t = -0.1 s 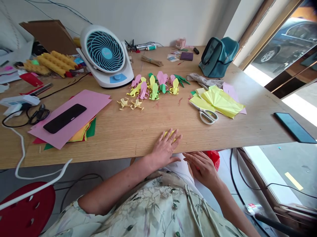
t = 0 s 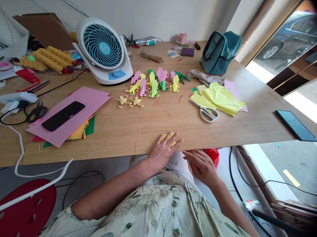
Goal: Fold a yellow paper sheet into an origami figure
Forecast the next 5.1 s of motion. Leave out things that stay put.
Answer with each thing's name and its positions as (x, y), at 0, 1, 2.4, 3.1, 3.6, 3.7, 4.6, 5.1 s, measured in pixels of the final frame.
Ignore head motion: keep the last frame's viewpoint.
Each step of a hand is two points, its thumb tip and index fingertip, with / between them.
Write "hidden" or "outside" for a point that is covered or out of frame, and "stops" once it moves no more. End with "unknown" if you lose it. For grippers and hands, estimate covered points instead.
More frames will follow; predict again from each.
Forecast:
small folded yellow origami paper: (170, 139) (159, 118) (160, 132) stops
left hand: (174, 152)/(183, 139) (157, 114)/(161, 112) (160, 129)/(159, 128) (158, 132)/(161, 132) (157, 135)/(162, 132) (158, 135)/(162, 130) (161, 149)/(164, 131) (159, 145)/(161, 133)
right hand: (190, 160)/(182, 152) (162, 118)/(164, 120) (164, 125)/(160, 124) (169, 127)/(164, 129) (172, 130)/(162, 131) (172, 130)/(161, 130) (171, 130)/(162, 128) (169, 126)/(163, 127)

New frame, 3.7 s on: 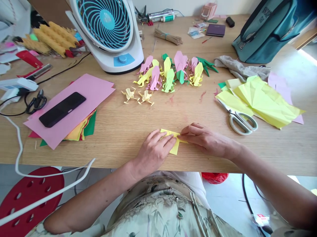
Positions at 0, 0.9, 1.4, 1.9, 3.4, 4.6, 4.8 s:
left hand: (170, 146)/(176, 139) (172, 163)/(178, 140) (171, 160)/(174, 142) (168, 155)/(173, 145) (174, 140)/(174, 141) (173, 157)/(177, 144) (177, 157)/(179, 145)
right hand: (189, 142)/(175, 140) (189, 141)/(176, 137) (186, 136)/(177, 137) (187, 142)/(181, 141) (180, 139)/(179, 141) (181, 136)/(176, 130) (177, 135)/(172, 127)

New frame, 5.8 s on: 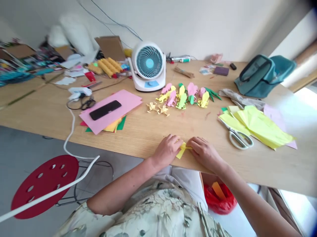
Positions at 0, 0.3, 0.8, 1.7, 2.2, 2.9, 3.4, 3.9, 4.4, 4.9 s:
left hand: (181, 150)/(183, 146) (182, 150)/(183, 149) (182, 147)/(183, 149) (181, 145)/(182, 147) (176, 149)/(185, 145) (177, 151)/(185, 147) (177, 152)/(185, 146) (177, 151)/(185, 147) (177, 152)/(185, 147) (180, 160)/(185, 149)
right hand: (191, 148)/(188, 150) (190, 151)/(186, 150) (190, 149)/(188, 150) (191, 145)/(192, 147) (191, 145)/(192, 147) (192, 145)/(192, 146) (192, 145)/(192, 146) (193, 149)/(188, 142) (189, 155)/(185, 147) (189, 155)/(190, 144)

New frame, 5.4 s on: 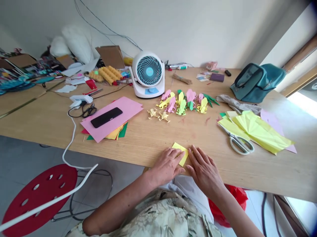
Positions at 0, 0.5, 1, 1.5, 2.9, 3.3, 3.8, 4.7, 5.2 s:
small folded yellow origami paper: (181, 153) (182, 152) (185, 154) (187, 154) (193, 162) (196, 157) (196, 154) (197, 152) (195, 145)
left hand: (185, 171)/(186, 154) (186, 170)/(188, 154) (184, 156)/(187, 152) (186, 150)/(186, 150) (187, 147)/(190, 148) (195, 144)/(196, 145) (193, 147)/(192, 147) (193, 142)/(192, 140) (194, 140)/(189, 139)
right hand: (189, 166)/(188, 150) (194, 155)/(187, 146) (194, 154)/(187, 148) (196, 149)/(192, 140) (195, 156)/(193, 150) (194, 155)/(194, 145) (194, 152)/(194, 143) (198, 149)/(199, 145) (196, 149)/(196, 146)

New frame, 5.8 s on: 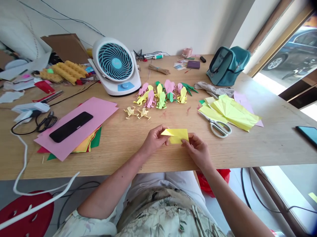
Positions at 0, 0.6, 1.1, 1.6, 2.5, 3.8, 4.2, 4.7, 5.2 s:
small folded yellow origami paper: (176, 135) (182, 134) (176, 134) (171, 135) (171, 148) (176, 150) (183, 152) (184, 155) (181, 151)
left hand: (175, 136)/(171, 133) (175, 139)/(175, 130) (172, 134)/(171, 127) (172, 134)/(169, 127) (172, 136)/(173, 131) (171, 143)/(175, 142) (169, 146)/(177, 146) (171, 149)/(176, 149) (178, 146)/(174, 143)
right hand: (183, 140)/(182, 140) (191, 139)/(189, 138) (187, 142)/(183, 140) (181, 146)/(178, 144) (173, 145)/(173, 137) (179, 142)/(181, 140) (181, 144)/(177, 144) stops

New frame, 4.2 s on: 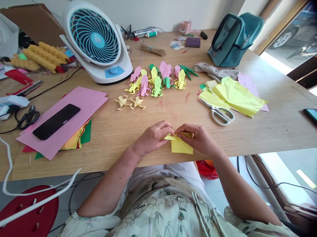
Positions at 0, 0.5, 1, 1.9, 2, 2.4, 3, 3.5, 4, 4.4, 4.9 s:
left hand: (166, 138)/(174, 138) (169, 140)/(174, 140) (175, 137)/(170, 134) (177, 137)/(173, 133) (177, 137)/(173, 133) (177, 137)/(173, 132) (176, 138)/(172, 135) (173, 135)/(173, 135) (175, 138)/(177, 138) (176, 138)/(174, 137) (174, 134)/(174, 134)

